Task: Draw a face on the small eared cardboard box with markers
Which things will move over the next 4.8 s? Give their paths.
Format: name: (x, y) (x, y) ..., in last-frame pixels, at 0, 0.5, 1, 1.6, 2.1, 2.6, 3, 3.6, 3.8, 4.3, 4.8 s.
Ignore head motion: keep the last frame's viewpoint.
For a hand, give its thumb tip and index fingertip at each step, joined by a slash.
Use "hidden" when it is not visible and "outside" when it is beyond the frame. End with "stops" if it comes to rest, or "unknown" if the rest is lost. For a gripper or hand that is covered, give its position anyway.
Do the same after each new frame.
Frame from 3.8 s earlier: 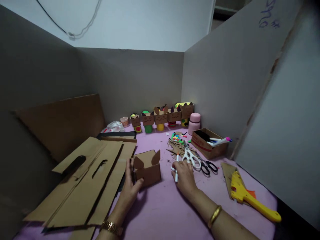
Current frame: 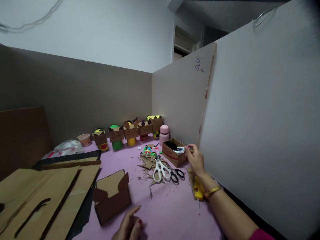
thick white marker with blue end: (182, 151) (186, 148) (175, 174) (159, 199) (163, 199) (164, 202) (178, 180) (173, 173) (163, 165) (151, 168) (150, 167)
white and blue marker cap: hidden hidden (162, 190) (147, 225) (150, 225) (152, 228) (156, 233) outside stops
right hand: (186, 147)/(187, 144) (188, 143)/(190, 141) (187, 157)/(185, 160) (153, 190)/(153, 210) (158, 187)/(159, 207) (163, 184)/(166, 203) (182, 169)/(181, 181) (165, 168)/(165, 172) (156, 162)/(156, 160) (148, 168)/(149, 163) (149, 168)/(151, 162)

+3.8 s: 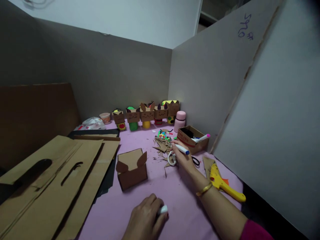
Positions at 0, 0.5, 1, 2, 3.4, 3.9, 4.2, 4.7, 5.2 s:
small eared cardboard box: (132, 169) (132, 169) (132, 169) (132, 169) (132, 169) (132, 169) (132, 171) (127, 173) (137, 179)
thick white marker with blue end: (181, 149) (166, 150) (165, 149) (206, 198) (195, 219) (187, 165) (176, 190) (173, 193) (170, 171)
white and blue marker cap: (163, 209) (164, 211) (164, 210) (163, 210) (162, 207) (160, 169) stops
small notched cardboard scrap: (163, 147) (163, 147) (161, 145) (180, 214) (178, 209) (173, 152) stops
left hand: (165, 213)/(164, 215) (165, 212)/(164, 214) (165, 210)/(164, 212) (167, 210)/(170, 200) (166, 211)/(166, 200) (126, 182)/(104, 167) (128, 184)/(113, 162) (124, 180)/(112, 164) (127, 186)/(125, 165)
right hand: (172, 145)/(171, 143) (161, 150)/(163, 145) (163, 149)/(165, 144) (194, 191)/(186, 195) (184, 221)/(181, 205) (178, 155)/(179, 152) (164, 181)/(163, 178) (163, 182)/(159, 180) (158, 165)/(159, 161)

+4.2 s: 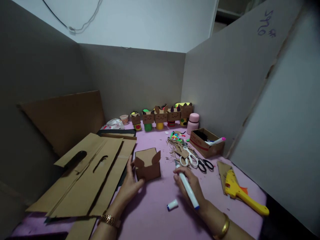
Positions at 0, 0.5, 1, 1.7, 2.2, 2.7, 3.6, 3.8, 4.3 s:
small eared cardboard box: (147, 165) (144, 165) (153, 172) (174, 239) outside outside stops
thick white marker with blue end: (187, 188) (184, 191) (182, 170) outside hidden hidden hidden hidden hidden
left hand: (144, 177)/(131, 156) (141, 172)/(131, 158) (144, 178)/(141, 160) unknown
right hand: (176, 178)/(175, 175) (175, 179)/(171, 177) (171, 163)/(172, 159) outside/(226, 239) unknown

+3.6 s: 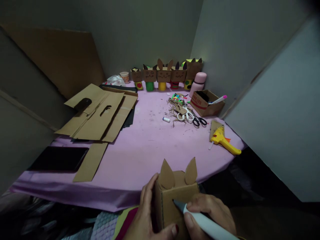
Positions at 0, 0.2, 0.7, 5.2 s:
thick white marker with blue end: (206, 224) (206, 224) (206, 224) (225, 223)
right hand: (190, 210)/(188, 215) (190, 208)/(188, 215) (189, 208)/(189, 215) (201, 202)/(198, 207)

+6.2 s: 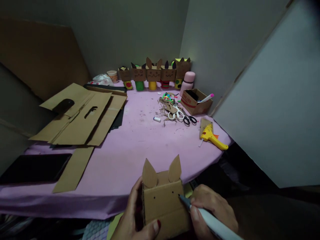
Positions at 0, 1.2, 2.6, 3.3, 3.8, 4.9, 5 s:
thick white marker with blue end: (211, 221) (180, 230) (179, 231) (179, 231) (196, 228) (203, 224) (202, 224)
right hand: (194, 205)/(192, 209) (169, 226)/(169, 227) (169, 224)/(169, 228) (168, 225)/(170, 230) (187, 216)/(184, 226) (191, 213)/(185, 217) (191, 212)/(187, 217)

